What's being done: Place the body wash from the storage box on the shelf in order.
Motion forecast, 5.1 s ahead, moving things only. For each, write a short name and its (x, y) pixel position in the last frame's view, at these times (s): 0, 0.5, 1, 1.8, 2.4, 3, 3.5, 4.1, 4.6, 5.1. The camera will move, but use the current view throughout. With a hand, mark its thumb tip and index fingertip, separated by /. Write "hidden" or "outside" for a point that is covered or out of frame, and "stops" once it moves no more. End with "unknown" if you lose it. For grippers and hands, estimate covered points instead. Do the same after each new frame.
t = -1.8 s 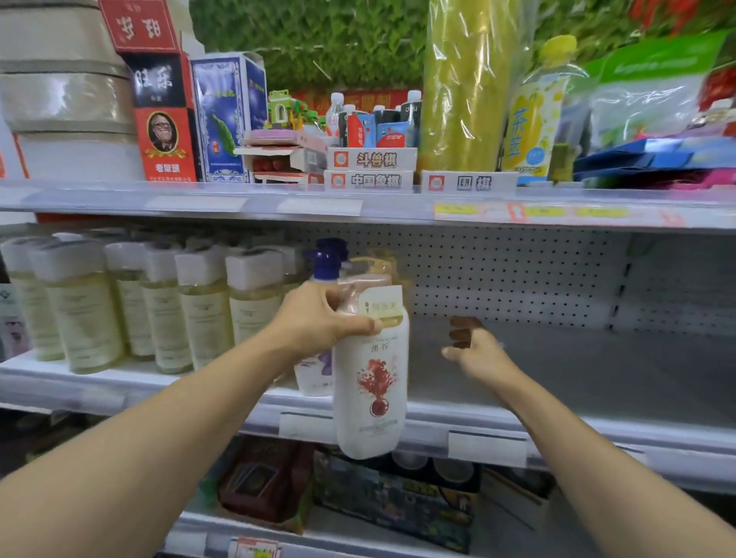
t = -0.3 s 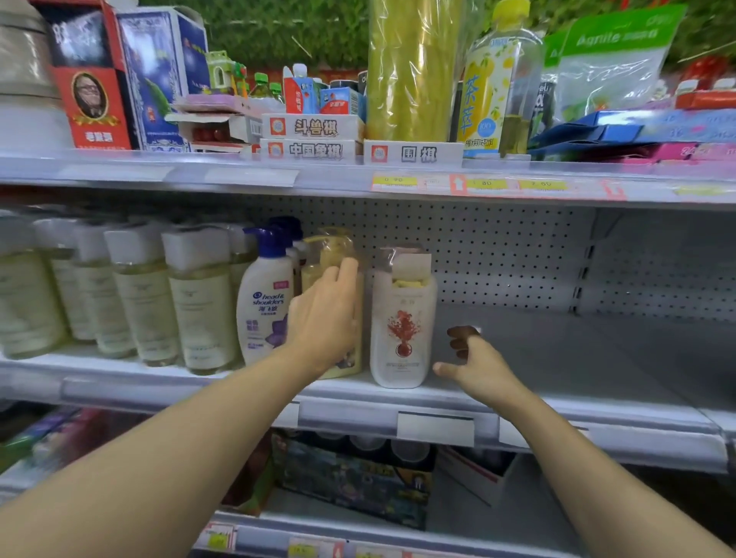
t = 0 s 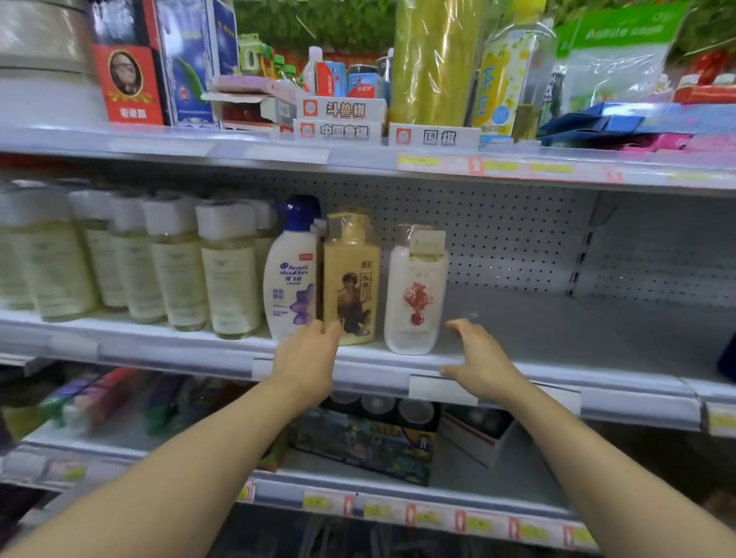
left hand: (326, 370)/(337, 325) (298, 512)/(306, 452) outside outside outside outside outside outside outside outside
right hand: (436, 364)/(446, 321) (408, 519)/(412, 453) outside outside outside outside outside outside outside outside

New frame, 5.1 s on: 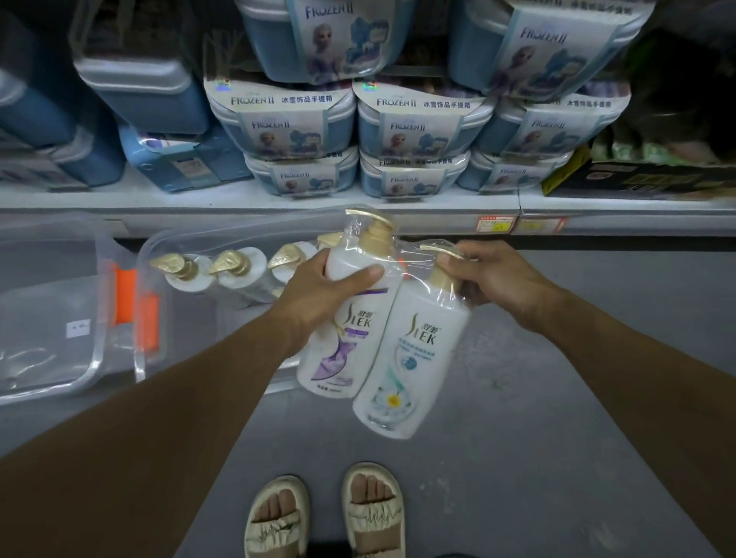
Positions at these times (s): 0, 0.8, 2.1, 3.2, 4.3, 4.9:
wrapped twin pack of white SLEK pump bottles: (385, 330) (410, 232) hidden hidden hidden hidden
left hand: (384, 274)/(367, 263) (422, 28)/(341, 50) unknown
right hand: (432, 254)/(445, 278) outside unknown

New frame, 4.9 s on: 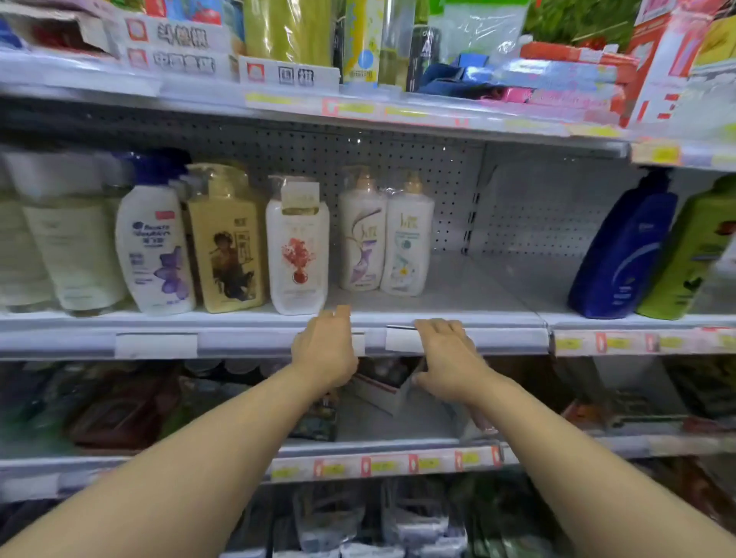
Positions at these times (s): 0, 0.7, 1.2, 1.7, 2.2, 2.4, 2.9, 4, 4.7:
wrapped twin pack of white SLEK pump bottles: hidden outside outside outside outside outside outside outside (300, 527)
left hand: (351, 354)/(342, 315) outside outside outside outside outside outside outside (307, 480)/(289, 451)
right hand: (411, 373)/(415, 319) outside/(364, 534) outside outside outside outside outside outside (349, 514)/(358, 447)

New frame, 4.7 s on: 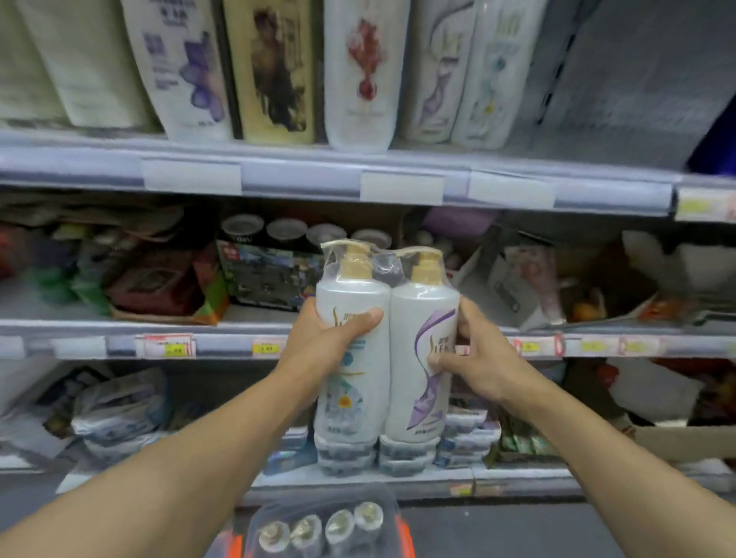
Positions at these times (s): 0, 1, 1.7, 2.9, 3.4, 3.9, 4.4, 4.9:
wrapped twin pack of white SLEK pump bottles: (386, 351) (553, 6) (519, 32) (486, 60) (480, 64) (483, 58) (486, 57) (493, 51)
left hand: (388, 311)/(353, 295) outside outside/(495, 0) (469, 97)/(416, 85) (468, 114)/(432, 118) (466, 113)/(441, 105) (467, 116)/(427, 100) (435, 173)/(409, 129)
right hand: (425, 359)/(433, 296) (596, 32)/outside (548, 63)/(569, 14) (498, 129)/(531, 114) (501, 134)/(521, 117) (510, 129)/(526, 109) (505, 132)/(529, 115) (496, 178)/(520, 133)

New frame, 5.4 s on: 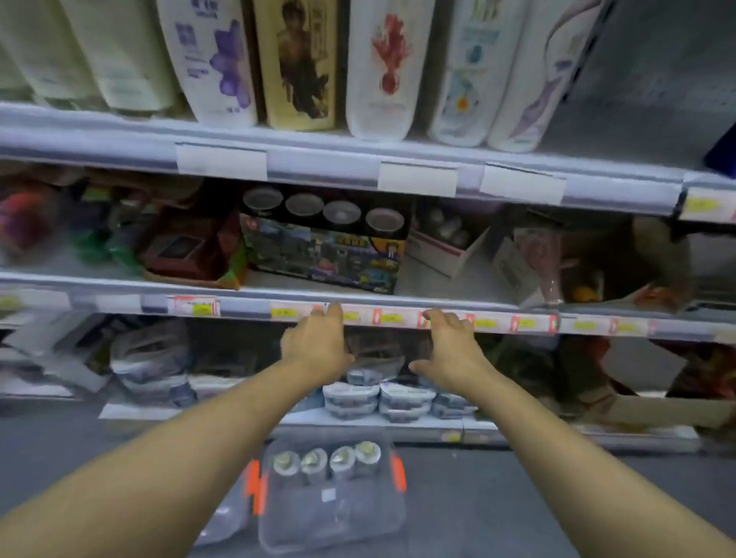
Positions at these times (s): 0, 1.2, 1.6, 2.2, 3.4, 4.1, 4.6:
wrapped twin pack of white SLEK pump bottles: (355, 460) (355, 460) (355, 460) (355, 476) (359, 473) (387, 398) (419, 336)
left hand: (355, 351)/(336, 309) (342, 498)/(326, 476) (349, 489)/(329, 465) (348, 485)/(328, 468) (354, 455)/(335, 452) (372, 353)/(353, 354) (407, 267)/(381, 277)
right hand: (406, 359)/(425, 308) (374, 493)/(378, 460) (366, 479)/(372, 446) (362, 480)/(370, 461) (368, 450)/(377, 442) (406, 409)/(419, 358) (444, 346)/(468, 282)

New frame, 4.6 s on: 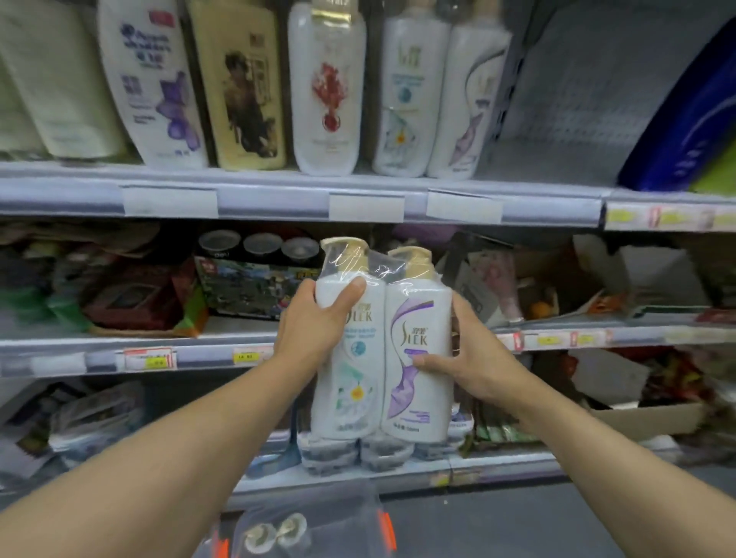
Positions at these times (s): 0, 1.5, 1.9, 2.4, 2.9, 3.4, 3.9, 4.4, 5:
wrapped twin pack of white SLEK pump bottles: (383, 349) (612, 86) (578, 97) (573, 99) (536, 92) (526, 88) (532, 93) stops
left hand: (363, 277)/(341, 293) (601, 10)/(536, 49) (562, 41)/(510, 56) (541, 142)/(505, 143) (501, 135)/(467, 128) (493, 148)/(462, 128) (526, 146)/(503, 128) (426, 214)/(396, 187) (270, 424)/(249, 401)
right hand: (410, 357)/(427, 290) (633, 97)/(656, 48) (593, 108)/(623, 54) (581, 155)/(592, 145) (545, 144)/(558, 131) (551, 147)/(550, 134) (569, 164)/(574, 128) (496, 224)/(505, 180) (352, 410)/(360, 362)

